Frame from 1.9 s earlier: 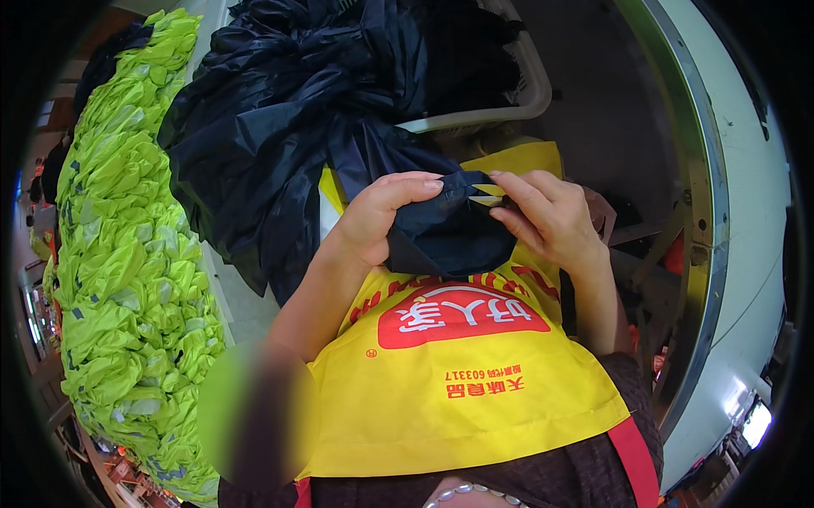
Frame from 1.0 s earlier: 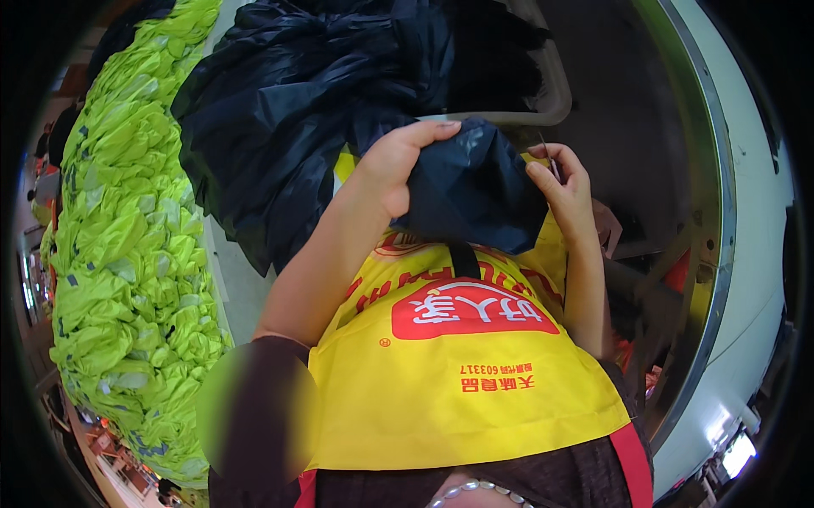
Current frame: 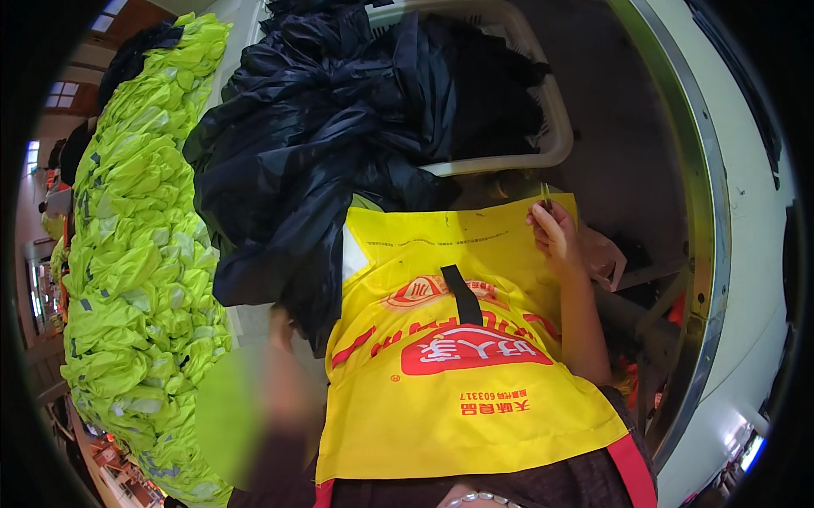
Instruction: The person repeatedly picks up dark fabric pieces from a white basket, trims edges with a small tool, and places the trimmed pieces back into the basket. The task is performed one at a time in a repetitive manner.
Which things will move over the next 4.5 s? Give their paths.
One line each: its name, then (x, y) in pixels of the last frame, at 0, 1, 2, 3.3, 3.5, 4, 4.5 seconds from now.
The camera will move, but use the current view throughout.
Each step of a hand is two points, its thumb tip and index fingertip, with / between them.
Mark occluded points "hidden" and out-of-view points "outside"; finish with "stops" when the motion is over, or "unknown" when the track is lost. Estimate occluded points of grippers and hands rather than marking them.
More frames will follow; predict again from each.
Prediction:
small thread snips: (547, 201) hidden (468, 261) (474, 258) (474, 256) (471, 259) (507, 200)
dark navy fabric piece: (273, 260) (255, 257) stops
dark navy fabric piece: hidden hidden hidden (426, 166) (426, 166) (426, 170) (395, 76)
left hand: (279, 299)/(283, 294) (413, 194)/(426, 180) (399, 213)/(412, 201) (420, 201)/(425, 189) (416, 241)/(416, 237) (408, 223)/(420, 214) (414, 142)/(399, 129)
right hand: (538, 207)/(534, 212) (516, 207)/(515, 206) (470, 264)/(473, 264) (473, 261)/(474, 261) (474, 260)/(476, 258) (474, 261)/(477, 259) (499, 203)/(489, 208)

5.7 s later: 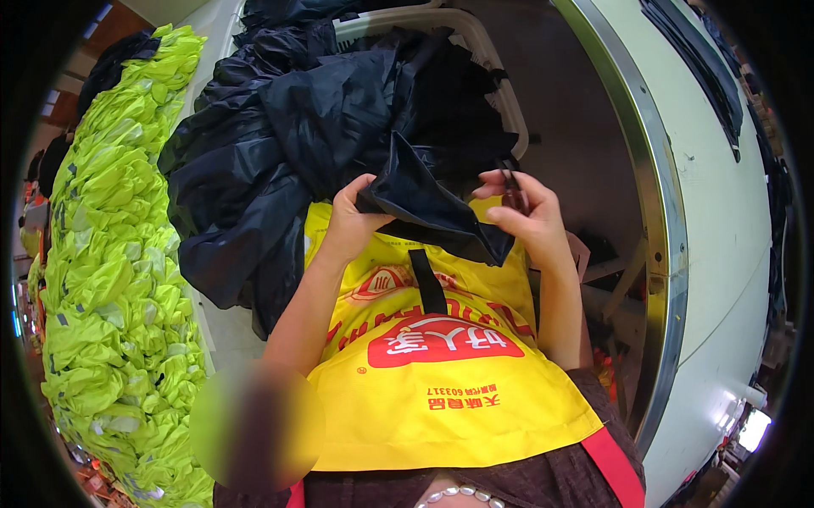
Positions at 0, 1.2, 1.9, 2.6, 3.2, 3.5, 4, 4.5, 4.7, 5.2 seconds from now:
small thread snips: (513, 189) (455, 232) (441, 227) (482, 177) (417, 210) (415, 108) (375, 201) (382, 190) (385, 185) (392, 173)
dark navy fabric piece: (420, 197) (403, 257) (388, 273) (406, 243) (245, 251) (256, 249) (217, 257) hidden hidden hidden
dark navy fabric piece: hidden hidden hidden (338, 113) (338, 113) (346, 115) (321, 165) (337, 203) (334, 202) (318, 213)
left hand: (399, 211)/(393, 190) (356, 243)/(361, 231) (386, 239)/(390, 231) (379, 191)/(395, 205) (216, 264)/(221, 267) (296, 310)/(291, 309) (267, 207)/(248, 189) (318, 172)/(312, 158) (287, 191)/(286, 182) (289, 235)/(289, 228)
right hand: (493, 203)/(490, 174) (456, 238)/(456, 225) (444, 239)/(443, 221) (468, 193)/(464, 192) (398, 219)/(398, 215) (394, 119)/(403, 122) (362, 200)/(359, 197) (400, 236)/(378, 225) (454, 194)/(449, 171) (375, 193)/(372, 194)

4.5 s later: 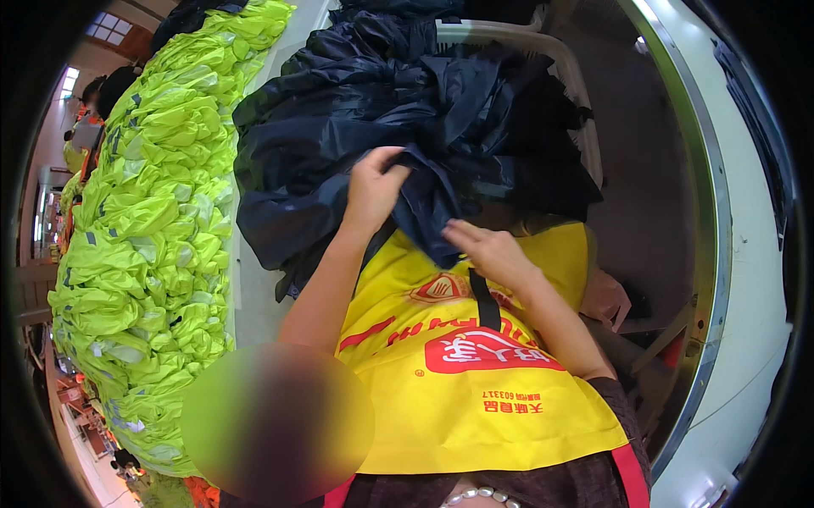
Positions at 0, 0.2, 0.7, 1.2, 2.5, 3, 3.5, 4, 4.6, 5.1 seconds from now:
small thread snips: (468, 201) (472, 197) (482, 187) (473, 205) (469, 203) (549, 197) hidden hidden hidden (553, 245)
dark navy fabric piece: (424, 203) (420, 201) (402, 207) (428, 248) (440, 249) (315, 237) (303, 231) (304, 215) hidden hidden
dark navy fabric piece: hidden hidden hidden hidden hidden (537, 179) (542, 154) (474, 188) (438, 264) (454, 249)
left hand: (409, 167)/(406, 152) (373, 177)/(373, 168) (363, 221)/(364, 215) (438, 215)/(435, 214) (425, 198)/(434, 209) (324, 260)/(307, 267) (343, 273)/(333, 272) (462, 187)/(406, 109) (499, 256)/(502, 240) (414, 166)/(404, 172)
right hand: (471, 250)/(453, 234) (535, 223)/(536, 199) (461, 203)/(458, 203) (458, 224)/(457, 221) (449, 214)/(450, 208) (537, 194)/(533, 202) (560, 162)/(563, 160) (449, 262)/(447, 260) (445, 281)/(437, 273) (520, 253)/(527, 226)

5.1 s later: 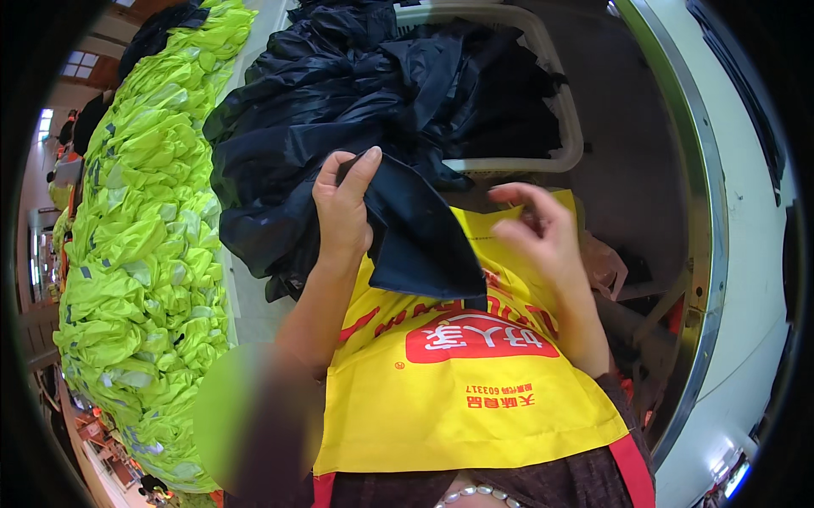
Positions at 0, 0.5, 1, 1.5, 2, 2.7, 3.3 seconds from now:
small thread snips: (530, 218) (509, 185) (538, 198) (505, 220) (506, 236) (490, 214) (513, 187)
dark navy fabric piece: (420, 235) (432, 232) (453, 240) (448, 248) (397, 232) (327, 254) (289, 241)
left hand: (371, 154)/(362, 162) (380, 201)/(376, 178) (450, 195)/(453, 203) (448, 196)/(457, 204) (355, 202)/(354, 189) (306, 274)/(312, 273) (449, 119)/(447, 102)
right hand: (494, 231)/(501, 202) (488, 195)/(476, 192) (503, 198)/(507, 186) (486, 208)/(489, 202) (478, 235)/(479, 225) (475, 219)/(481, 225) (502, 189)/(502, 199)

